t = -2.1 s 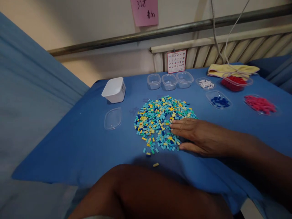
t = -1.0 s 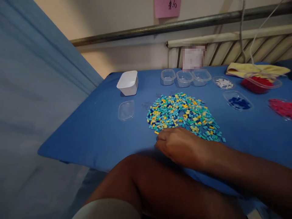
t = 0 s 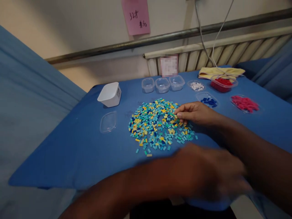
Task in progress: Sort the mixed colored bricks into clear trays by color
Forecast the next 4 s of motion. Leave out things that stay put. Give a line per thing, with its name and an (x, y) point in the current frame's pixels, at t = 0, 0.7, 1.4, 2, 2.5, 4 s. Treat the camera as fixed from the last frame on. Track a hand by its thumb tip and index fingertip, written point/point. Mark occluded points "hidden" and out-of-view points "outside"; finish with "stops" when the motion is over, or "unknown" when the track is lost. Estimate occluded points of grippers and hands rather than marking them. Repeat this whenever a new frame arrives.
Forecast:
left hand: (224, 161)/(215, 160) (169, 124)/(169, 119) (153, 137)/(161, 138) (149, 138)/(152, 136) (159, 137)/(162, 137) (151, 143)/(153, 145)
right hand: (175, 117)/(175, 117) (169, 123)/(168, 122) (166, 146)/(164, 146) (166, 145)/(164, 146) (167, 134)/(166, 136) (206, 99)/(203, 95)

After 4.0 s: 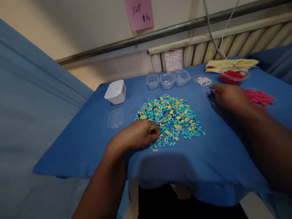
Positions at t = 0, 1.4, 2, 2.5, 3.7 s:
left hand: (156, 138)/(159, 139) (158, 126)/(160, 124) (158, 125)/(158, 124) (159, 128)/(160, 129) (172, 129)/(176, 115)
right hand: (213, 93)/(210, 89) (178, 117)/(173, 117) (176, 121)/(172, 121) (175, 124)/(171, 124) (213, 92)/(213, 88)

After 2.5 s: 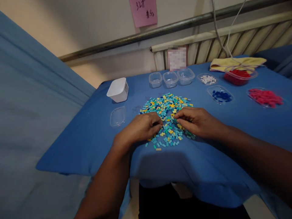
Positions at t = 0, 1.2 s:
left hand: (162, 127)/(163, 127) (176, 128)/(180, 114)
right hand: (178, 122)/(175, 123) (218, 90)/(218, 86)

